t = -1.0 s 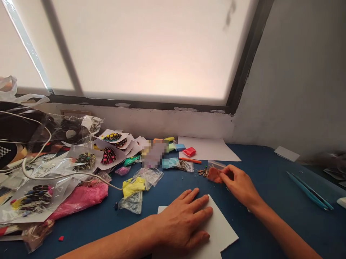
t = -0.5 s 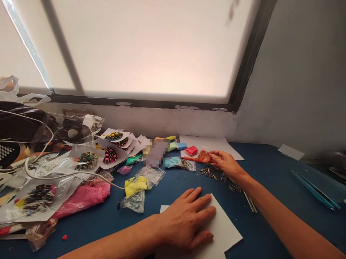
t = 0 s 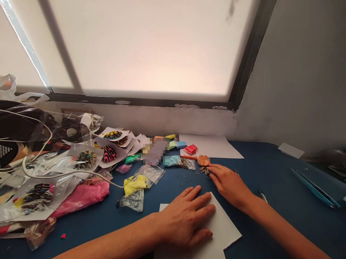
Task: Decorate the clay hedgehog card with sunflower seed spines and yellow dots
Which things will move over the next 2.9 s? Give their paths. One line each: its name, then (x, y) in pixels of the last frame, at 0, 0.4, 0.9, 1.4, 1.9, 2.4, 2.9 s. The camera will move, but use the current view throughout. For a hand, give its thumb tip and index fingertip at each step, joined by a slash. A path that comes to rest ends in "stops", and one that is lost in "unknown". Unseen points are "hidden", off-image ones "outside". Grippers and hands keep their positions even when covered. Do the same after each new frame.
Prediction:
pile of sunflower seeds: (207, 173) (220, 179) (224, 187) (222, 179) (221, 175) stops
white paper card: (188, 236) (188, 236) (183, 234) (178, 224) (179, 222) (179, 225) (188, 219)
white paper card: (220, 229) (220, 229) (219, 230) (216, 229) (215, 231) (215, 227) (224, 203)
left hand: (214, 239)/(216, 210) (213, 239)/(215, 211) (199, 218)/(210, 212) (215, 255)/(217, 209) (214, 256)/(213, 202) (197, 224)/(194, 202) (192, 211)/(189, 192)
right hand: (205, 175)/(202, 169) (217, 187)/(209, 179) (226, 185)/(219, 178) (222, 190)/(217, 187) (214, 193)/(217, 199) (216, 193)/(218, 201) (234, 176)/(235, 182)

